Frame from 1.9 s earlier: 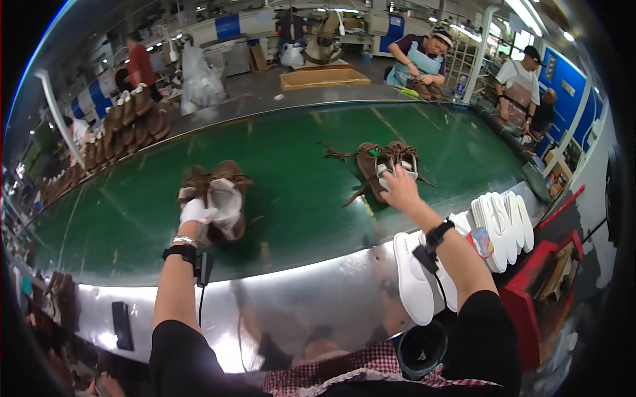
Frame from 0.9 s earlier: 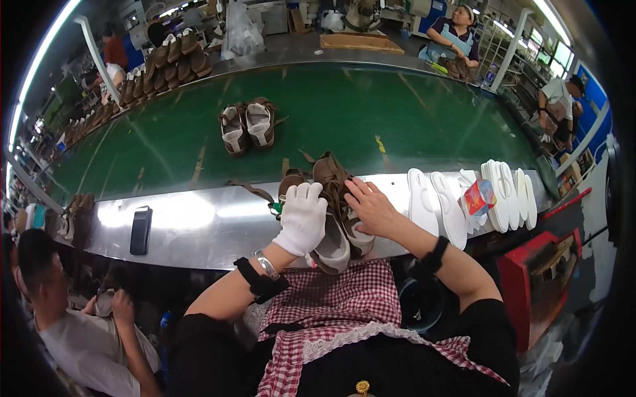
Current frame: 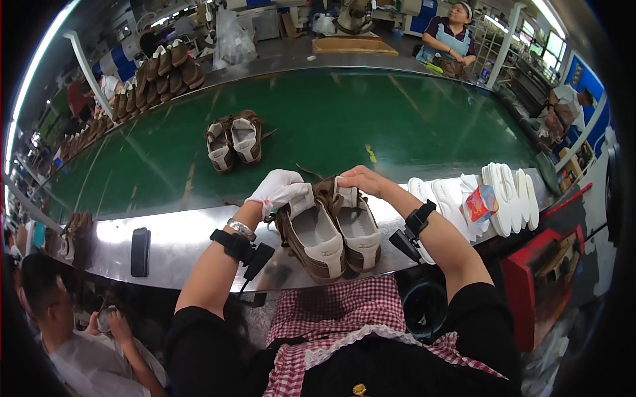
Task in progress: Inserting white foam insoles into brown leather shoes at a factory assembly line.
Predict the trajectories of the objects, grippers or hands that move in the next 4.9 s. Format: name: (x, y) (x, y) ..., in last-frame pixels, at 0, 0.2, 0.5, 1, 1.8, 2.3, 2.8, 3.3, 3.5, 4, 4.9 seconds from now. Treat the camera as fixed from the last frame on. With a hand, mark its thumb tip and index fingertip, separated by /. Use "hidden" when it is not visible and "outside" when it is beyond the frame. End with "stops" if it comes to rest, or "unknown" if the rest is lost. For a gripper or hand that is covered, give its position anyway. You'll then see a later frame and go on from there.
pair of brown shoes with green tag: (328, 226) (321, 226) (315, 227) (315, 227) (315, 227) (315, 227) (315, 227) (315, 227) (315, 227) (315, 227) (351, 225)
white foam insole: (449, 210) (449, 210) (456, 224) (450, 222) (460, 222) (485, 244) (555, 320) (532, 285) (530, 273) (528, 215) (314, 166)
white foam insole: (420, 203) (420, 203) (420, 203) (421, 213) (433, 217) (456, 220) (556, 298) (529, 270) (525, 258) (494, 195) (253, 153)
left hand: (307, 187)/(299, 193) (308, 209)/(305, 203) (401, 255)/(395, 231) (426, 227)/(419, 233) (425, 230)/(421, 236) (462, 248)/(457, 230) (482, 280)/(486, 256) (454, 270)/(448, 263) (452, 267)/(448, 261) (496, 241)/(489, 243) (283, 204)/(274, 190)
right hand: (336, 181)/(340, 190) (337, 201)/(341, 195) (440, 219)/(449, 211) (442, 242)/(454, 240) (451, 243)/(454, 241) (471, 265)/(472, 259) (535, 317)/(531, 310) (518, 285)/(514, 284) (517, 271)/(512, 269) (491, 249)/(479, 246) (363, 207)/(361, 211)

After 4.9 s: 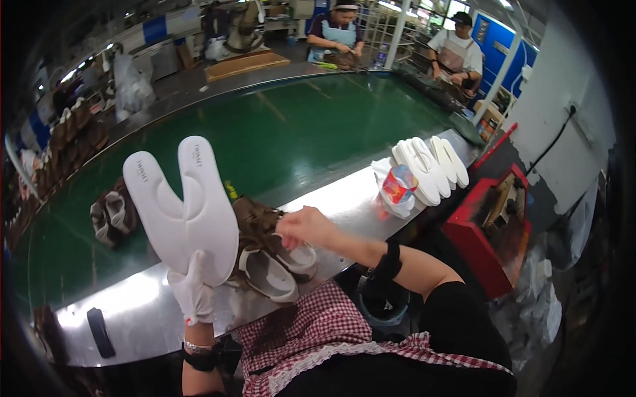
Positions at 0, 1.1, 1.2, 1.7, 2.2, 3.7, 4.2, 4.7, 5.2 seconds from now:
pair of brown shoes with green tag: (272, 250) (280, 271) (280, 271) (258, 244) (262, 248) (269, 245) (292, 258) (268, 251) (262, 252)
white foam insole: (209, 210) (255, 224) (261, 229) (297, 278) (291, 276) (299, 287) (285, 280) stops
white foam insole: (157, 208) (227, 185) (234, 183) (256, 214) (240, 213) (254, 205) (368, 216) (349, 255) (322, 248)
left hand: (198, 252)/(188, 238) (219, 239)/(197, 202) (229, 239)/(226, 215) (260, 244)/(253, 240) (260, 246)/(256, 246) (262, 252)/(257, 246) (293, 215)/(292, 203) (293, 223)/(278, 223) (294, 228)/(283, 229)
right hand: (279, 229)/(280, 233) (303, 217)/(292, 204) (297, 230)/(276, 210) (311, 296)/(309, 276) (312, 296)/(317, 275) (305, 285)/(295, 280) (351, 241)/(358, 202) (334, 264)/(337, 246) (350, 273)/(358, 251)

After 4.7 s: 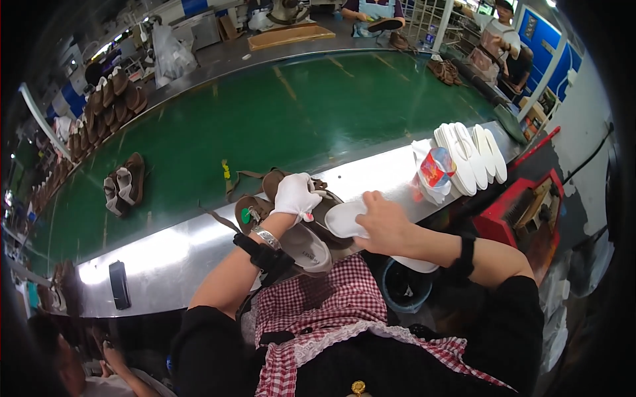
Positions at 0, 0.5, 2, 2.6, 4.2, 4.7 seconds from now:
white foam insole: (373, 230) (345, 220) (341, 234) (339, 215) stops
left hand: (322, 193)/(307, 192) (322, 198)/(311, 198) (319, 207)/(312, 204) (337, 206)/(330, 202) (288, 247)/(291, 237) (313, 252)/(312, 253)
right hand: (357, 239)/(362, 220) (372, 250)/(383, 228) (346, 234)/(343, 227) (355, 201)/(354, 194) (301, 259)/(306, 257) (302, 262)/(297, 245)

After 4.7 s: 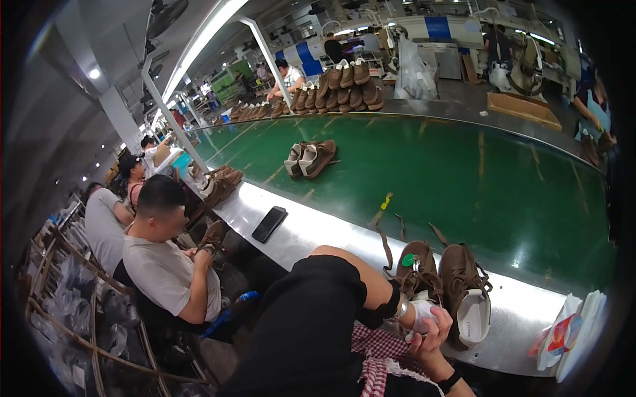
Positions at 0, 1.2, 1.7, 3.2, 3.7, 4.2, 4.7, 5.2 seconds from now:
pair of brown shoes with green tag: (444, 290) (449, 290) (440, 288) (478, 192) stops
left hand: (430, 331)/(428, 330) (419, 344)/(424, 339) (401, 351)/(408, 339) (465, 366)/(491, 344) (469, 367)/(492, 348) (466, 362)/(493, 345) (468, 360)/(494, 345) (474, 360)/(497, 347)
right hand: (417, 332)/(427, 317) (458, 333)/(473, 328) (435, 332)/(449, 330) unknown

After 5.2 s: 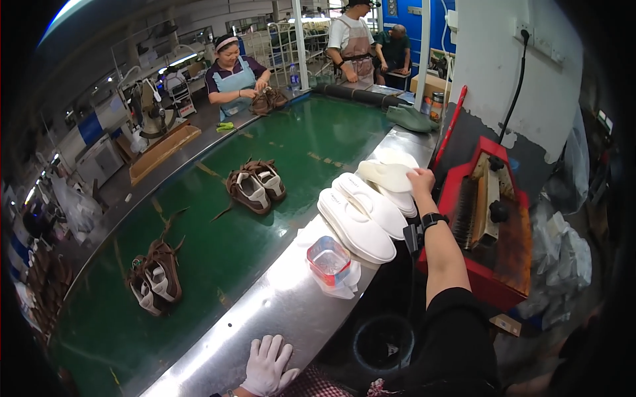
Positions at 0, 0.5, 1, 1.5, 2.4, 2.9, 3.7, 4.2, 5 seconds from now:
pair of brown leather shoes: (255, 187) (255, 187) (255, 187) (255, 187) (255, 187) (255, 187) (255, 187) (221, 225) (232, 371)
white foam insole: (387, 176) (273, 365) (249, 392) (314, 365) (497, 266) (460, 249) (131, 315) (109, 334) (132, 395)
white foam insole: (383, 180) (256, 362) (229, 382) (252, 371) (481, 259) (444, 239) (118, 322) (97, 340) (111, 389)
left hand: (294, 367)/(287, 346) (261, 338)/(286, 314) (254, 390)/(266, 368) (304, 385)/(298, 358) (348, 371)/(344, 351) (331, 369)/(325, 350) (156, 326)/(156, 316) (138, 365)/(133, 354) outside/(157, 386)
right hand: (407, 174)/(411, 172) (309, 367)/(302, 363) (292, 368)/(295, 355) (339, 348)/(328, 341) (482, 271)/(474, 274) (444, 250)/(436, 254) (201, 279)/(210, 274) (220, 247)/(234, 226) (244, 355)/(219, 335)

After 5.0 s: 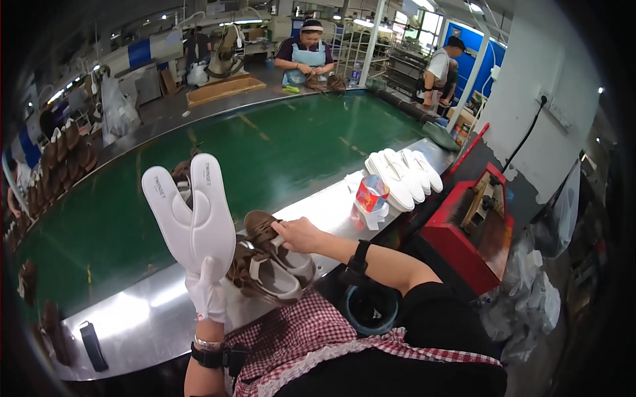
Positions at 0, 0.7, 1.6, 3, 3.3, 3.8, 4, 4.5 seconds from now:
white foam insole: (213, 218) (220, 207) (269, 223) (283, 275) (295, 291) (289, 286) (286, 284) (278, 277)
white foam insole: (171, 218) (180, 202) (246, 185) (248, 217) (248, 215) (251, 219) (250, 217) (298, 218)
left hand: (207, 257)/(203, 246) (205, 248)/(202, 239) (245, 237)/(238, 213) (259, 253)/(255, 249) (258, 252)/(254, 248) (259, 258)/(256, 256) (260, 255)/(256, 253) (264, 231)/(271, 227)
right hand: (289, 246)/(275, 223) (377, 193)/(370, 174) (293, 236)/(277, 212) (275, 289)/(285, 286) (289, 294)/(294, 284) (293, 298)/(292, 295) (289, 292)/(288, 290) (308, 243)/(299, 212)

